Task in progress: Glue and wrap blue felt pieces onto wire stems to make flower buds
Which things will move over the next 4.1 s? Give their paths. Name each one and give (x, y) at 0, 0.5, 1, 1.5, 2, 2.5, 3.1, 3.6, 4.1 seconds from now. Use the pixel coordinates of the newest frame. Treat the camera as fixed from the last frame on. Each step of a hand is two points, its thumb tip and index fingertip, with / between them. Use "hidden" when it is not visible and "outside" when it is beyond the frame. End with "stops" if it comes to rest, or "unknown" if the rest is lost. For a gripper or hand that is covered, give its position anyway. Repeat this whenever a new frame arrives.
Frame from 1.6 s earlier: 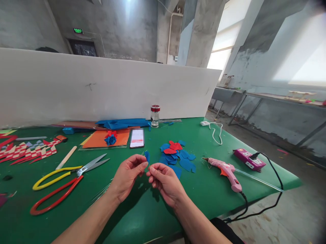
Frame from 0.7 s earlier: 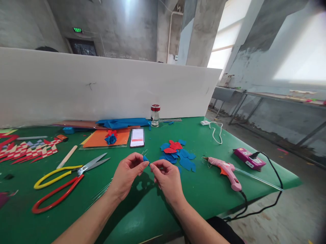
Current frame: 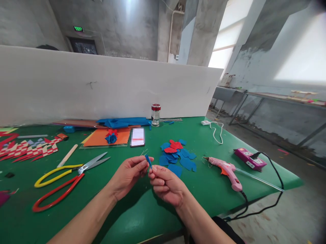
rolled blue felt piece: (148, 161) (148, 163) (149, 163) (148, 162) (147, 159) (154, 156) (154, 152) (155, 154) (156, 154)
left hand: (149, 160)/(151, 162) (149, 163)/(149, 164) (150, 162)/(147, 166) (149, 160)/(150, 161) (151, 162)/(148, 166) (152, 160)/(151, 166) (157, 167)/(154, 172) (158, 169)/(154, 174) (159, 169)/(155, 174)
right hand: (153, 168)/(151, 172) (150, 166)/(149, 167) (148, 168)/(150, 168) (147, 167)/(150, 168) (148, 165)/(149, 168) (155, 160)/(155, 162) (155, 157)/(151, 156) (151, 160)/(151, 161) (153, 159)/(153, 163)

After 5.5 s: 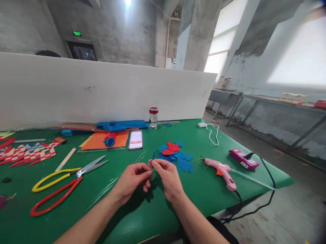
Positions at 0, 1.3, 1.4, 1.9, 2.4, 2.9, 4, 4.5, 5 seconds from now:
rolled blue felt piece: (154, 156) (153, 157) (153, 157) (152, 157) (154, 158) (169, 149) (232, 192) hidden hidden
thin wire stem: (152, 170) (153, 171) (153, 171) (152, 171) (153, 172) (157, 172) (143, 156) (143, 157) (156, 160)
left hand: (156, 171)/(152, 175) (157, 172)/(152, 176) (156, 172)/(152, 176) (155, 171)/(152, 174) (157, 172)/(153, 176) (159, 181)/(153, 184) (142, 163)/(141, 163) (145, 165)/(143, 167) (157, 165)/(154, 166)
right hand: (152, 161)/(150, 163) (152, 161)/(152, 163) (151, 162)/(152, 164) (156, 158)/(151, 163) (152, 161)/(153, 164) (169, 150)/(167, 152) (235, 193)/(232, 201) (179, 127)/(182, 129) (188, 157)/(189, 156)

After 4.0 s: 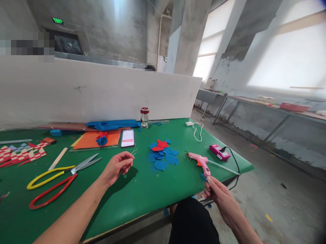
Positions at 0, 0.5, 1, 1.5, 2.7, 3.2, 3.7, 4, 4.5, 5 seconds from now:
thin wire stem: (134, 153) (134, 154) (146, 156) (149, 154) (141, 160) hidden hidden hidden hidden hidden
blue felt petal: hidden hidden hidden hidden (155, 170) (155, 170) (155, 170) (160, 180) (158, 182) (158, 185)
pink hot glue gun: (201, 161) (201, 161) (201, 161) (201, 161) (196, 156) (188, 156) (181, 163) (182, 164) (184, 166) (182, 168)
left hand: (134, 159)/(132, 159) (136, 161)/(135, 163) (146, 160)/(144, 161) (148, 160)/(146, 162) (135, 163)/(136, 165) (152, 170)/(151, 176) (147, 174)/(157, 176) (151, 179)/(160, 183) (153, 175)/(162, 179) (157, 183)/(158, 179)
right hand: (206, 178)/(204, 184) (166, 127)/(169, 129) (174, 153)/(175, 152) (168, 134)/(168, 135) (201, 161)/(199, 161) (190, 163)/(190, 165) (183, 171)/(184, 173) (184, 174)/(185, 174) (186, 176)/(187, 175) (183, 178)/(183, 176)

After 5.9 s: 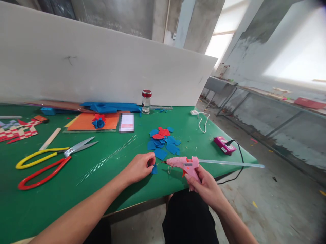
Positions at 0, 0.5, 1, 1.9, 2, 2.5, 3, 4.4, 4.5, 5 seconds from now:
pink hot glue gun: (186, 164) (181, 168) (171, 169) (168, 167) (168, 167) (169, 167) (169, 166) (173, 163) stops
right hand: (185, 174)/(184, 171) (181, 177)/(179, 172) (174, 177)/(171, 172) (173, 175)/(169, 169) (172, 175)/(169, 169) (172, 175)/(169, 170) (173, 174)/(171, 170) (177, 171)/(176, 170) stops

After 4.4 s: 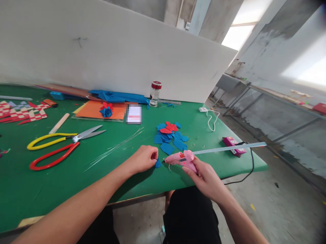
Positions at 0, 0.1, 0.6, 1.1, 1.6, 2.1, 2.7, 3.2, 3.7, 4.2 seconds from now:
blue felt petal: (158, 163) (158, 163) (158, 163) (158, 164) (158, 163) (158, 162) (158, 163) (157, 162) (155, 159) (152, 153)
pink hot glue gun: (182, 159) (183, 159) (181, 160) (183, 159) (184, 159) (178, 161) (180, 160) (210, 145) (208, 148) (209, 148)
left hand: (152, 160)/(156, 163) (152, 160)/(156, 163) (153, 160)/(156, 163) (153, 160)/(156, 163) (152, 161)/(156, 163) (153, 161)/(156, 163) (153, 160)/(156, 163) (153, 160)/(155, 162) (157, 155)/(154, 157) (153, 149)/(152, 152)
right hand: (186, 166)/(183, 165) (186, 167)/(184, 166) (184, 167)/(182, 165) (185, 167)/(183, 163) (186, 166)/(184, 162) (180, 170)/(179, 168) (182, 168)/(182, 169) (211, 148)/(211, 155) (206, 147)/(213, 151) (155, 153)/(154, 153)

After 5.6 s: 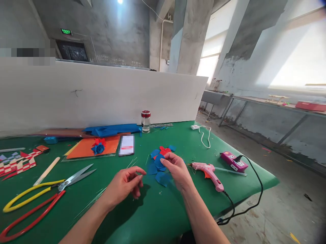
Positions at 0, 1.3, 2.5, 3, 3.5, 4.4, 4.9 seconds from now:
thin wire stem: (147, 163) (148, 173) stops
blue felt petal: (160, 163) (155, 166) (154, 167) (152, 168) (151, 168) (149, 171) (150, 171)
left hand: (147, 175)/(145, 176) (151, 180)/(149, 189) (149, 178)/(147, 188) (149, 178)/(148, 187) (150, 178)/(148, 187) (147, 174)/(146, 174) (143, 173)/(145, 173)
right hand: (160, 158)/(164, 162) (155, 161)/(157, 163) (154, 162)/(156, 164) (152, 163)/(155, 166) (151, 165)/(154, 166) (148, 168)/(154, 167) (147, 170)/(154, 168)

